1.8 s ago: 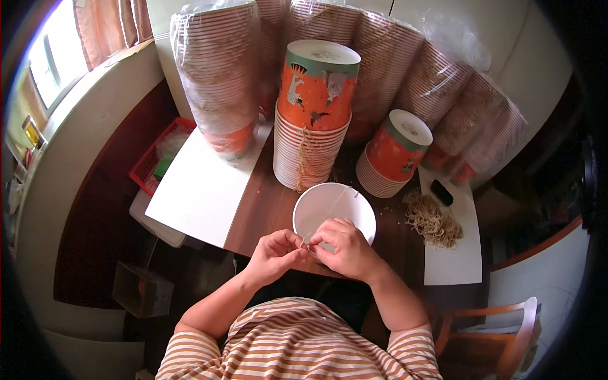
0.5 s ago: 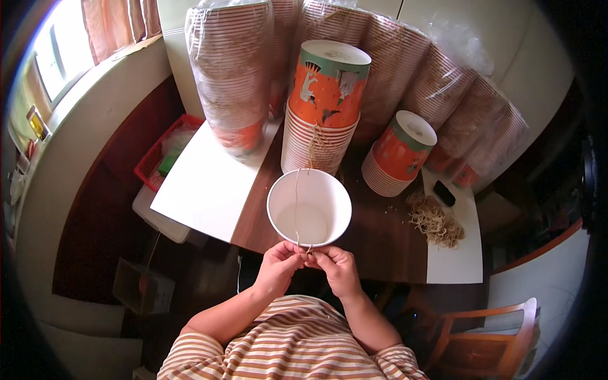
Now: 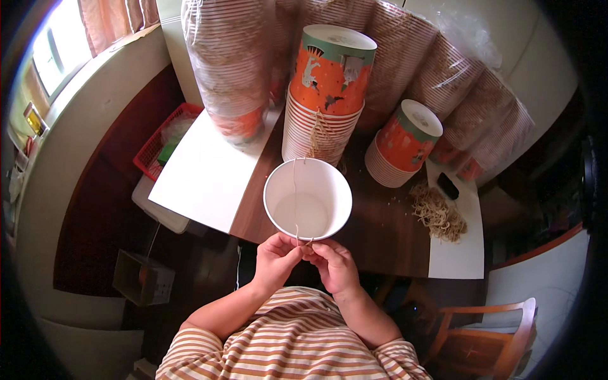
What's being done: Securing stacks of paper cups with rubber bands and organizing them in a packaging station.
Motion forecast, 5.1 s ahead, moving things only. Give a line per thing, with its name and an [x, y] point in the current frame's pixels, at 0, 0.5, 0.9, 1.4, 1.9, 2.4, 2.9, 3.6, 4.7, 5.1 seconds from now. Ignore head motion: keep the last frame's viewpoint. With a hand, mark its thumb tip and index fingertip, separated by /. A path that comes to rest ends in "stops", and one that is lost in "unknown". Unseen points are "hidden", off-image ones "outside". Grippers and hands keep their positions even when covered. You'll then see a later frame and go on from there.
piece of twine: [297, 235] [302, 235] [304, 236] [299, 237] [299, 237] [297, 237] [292, 235] [278, 232] [282, 233] [289, 234]
left hand: [302, 247]/[300, 245] [302, 251]/[302, 246] [303, 251]/[304, 246] [297, 253]/[299, 252] [296, 252]/[298, 251] [296, 251]/[298, 253] [297, 249]/[301, 253] [287, 244]/[282, 247] [302, 256]/[305, 251] [305, 257]/[309, 252]
right hand: [317, 245]/[310, 241] [316, 245]/[309, 243] [315, 246]/[308, 243] [319, 243]/[311, 242] [314, 245]/[309, 245] [320, 239]/[313, 240] [308, 250]/[304, 248] [318, 238]/[314, 235] [311, 242]/[308, 241] [311, 235]/[306, 237]

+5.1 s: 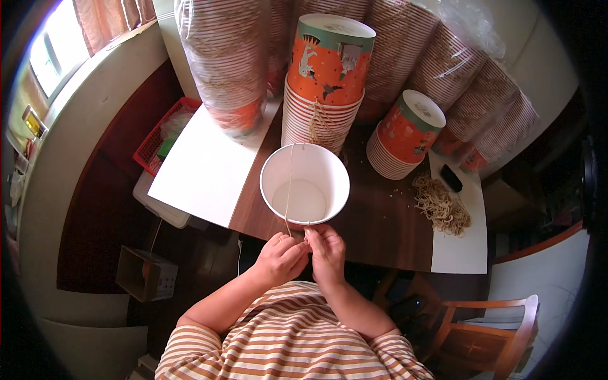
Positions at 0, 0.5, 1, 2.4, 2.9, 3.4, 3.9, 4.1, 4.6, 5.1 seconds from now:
orange paper bucket with green band: [305, 186] [305, 184] [305, 185] [377, 166] [356, 169] [350, 175] [318, 191] [315, 193] [315, 189] [311, 189]
piece of twine: [288, 228] [288, 226] [283, 224] [309, 207] [317, 213] [310, 195] hidden hidden hidden hidden
left hand: [305, 252]/[308, 246] [304, 249]/[307, 243] [263, 210]/[257, 195] [312, 219]/[314, 218] [304, 211]/[310, 209] [311, 192]/[317, 186] [328, 215]/[325, 207] [326, 216]/[326, 208] [329, 222]/[328, 213] [324, 227]/[323, 220]
right hand: [310, 228]/[306, 231] [309, 224]/[305, 227] [339, 227]/[336, 229] [402, 208]/[407, 204] [383, 219]/[389, 218] [368, 222]/[376, 222] [337, 228]/[347, 223] [329, 224]/[338, 221] [327, 231]/[333, 227] [323, 238]/[330, 231]

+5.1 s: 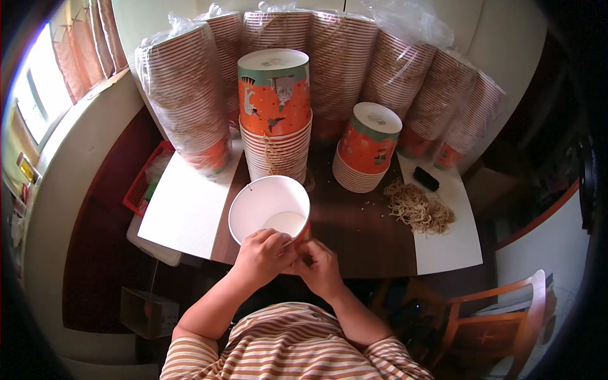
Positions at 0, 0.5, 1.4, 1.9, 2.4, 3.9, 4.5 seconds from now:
orange paper bucket with green band: [271, 215] [277, 211] [301, 227] [309, 219] [296, 215] [273, 216] [271, 215]
left hand: [291, 249]/[288, 242] [278, 233]/[277, 227] [263, 222]/[272, 216] [281, 237]/[286, 231] [287, 238]/[294, 228] [282, 243]/[279, 236] [280, 246]/[278, 239]
right hand: [294, 259]/[299, 251] [315, 242]/[326, 230] [337, 236]/[326, 234] [333, 251]/[341, 241] [310, 241]/[313, 238] [295, 248]/[298, 247] [292, 254]/[293, 250]

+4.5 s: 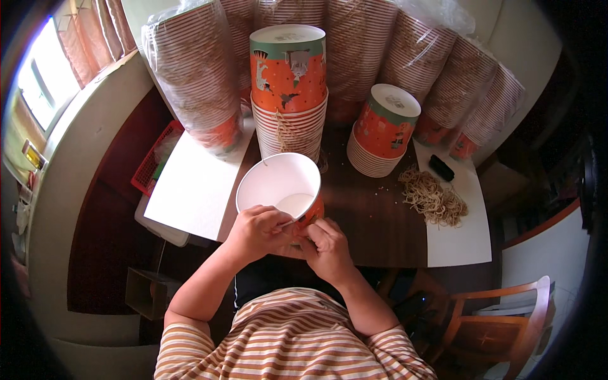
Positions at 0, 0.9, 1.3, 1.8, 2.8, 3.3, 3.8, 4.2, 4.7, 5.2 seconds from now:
orange paper bucket with green band: [281, 196] [300, 182] [419, 67] [299, 34] [300, 66] [295, 64] [290, 64] stops
piece of twine: [290, 222] hidden hidden [285, 59] hidden hidden hidden hidden hidden hidden
left hand: [289, 228]/[288, 221] [267, 231]/[277, 227] [258, 188]/[257, 165] [279, 158]/[260, 138] [283, 165]/[262, 144] stops
right hand: [302, 237]/[303, 234] [353, 204]/[342, 198] [471, 137]/[477, 133] [361, 22]/[354, 13] [341, 30]/[332, 28] [342, 41]/[320, 21] [346, 66]/[347, 48] [333, 115]/[331, 119] [335, 117]/[333, 121] [344, 93]/[347, 78]

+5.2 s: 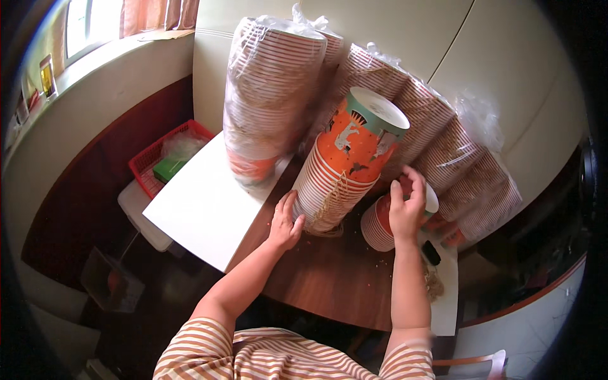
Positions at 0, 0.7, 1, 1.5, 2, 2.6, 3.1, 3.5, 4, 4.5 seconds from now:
orange paper bucket with green band: [389, 211] [389, 211] [389, 211] [405, 207] [412, 207] [472, 184] [367, 254] [356, 266] [375, 279] [375, 279]
left hand: [302, 217]/[293, 192] [305, 218]/[296, 194] [304, 217]/[295, 193] [299, 213]/[290, 189] [311, 274]/[320, 259] [308, 270]/[314, 257] [318, 260]/[320, 251] [315, 250]/[319, 236] [328, 247]/[316, 235] [320, 256]/[323, 231]
right hand: [396, 181]/[403, 170] [385, 144]/[393, 122] [385, 146]/[393, 124] [419, 207]/[425, 198] [422, 205]/[428, 201] [482, 208]/[488, 209] [386, 283]/[381, 272] [357, 298]/[354, 295] [409, 273]/[410, 271] [405, 256]/[408, 253]

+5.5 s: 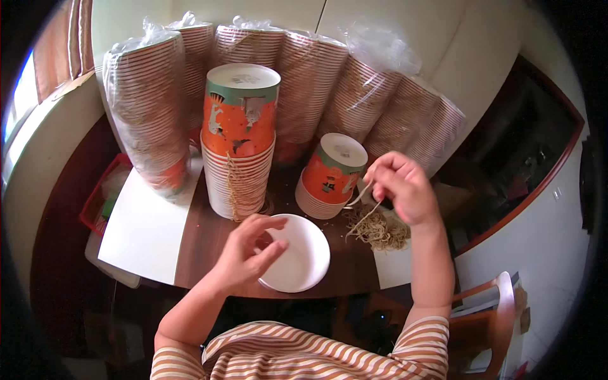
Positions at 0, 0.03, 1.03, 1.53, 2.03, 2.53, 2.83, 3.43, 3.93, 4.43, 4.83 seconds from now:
piece of twine: [369, 187] [358, 192] [334, 234] [307, 281] [297, 276] [297, 281] [297, 290] [292, 295] hidden hidden hidden
left hand: [280, 244]/[279, 225] [287, 247]/[286, 222] [315, 269]/[317, 263] [303, 283]/[305, 282] [291, 276]/[298, 282] [293, 280]/[297, 283] [291, 293]/[292, 289] [277, 303]/[286, 294] [260, 228]/[262, 213] [248, 230]/[253, 227] [247, 225]/[255, 225]
right hand: [385, 161]/[381, 165] [372, 171]/[370, 175] [349, 212]/[344, 216] [315, 285]/[296, 249] [304, 280]/[302, 273] [304, 280]/[304, 275] [302, 290]/[303, 283] [299, 299]/[299, 290] [287, 229]/[289, 229] [271, 234]/[273, 232] [270, 232]/[273, 233]

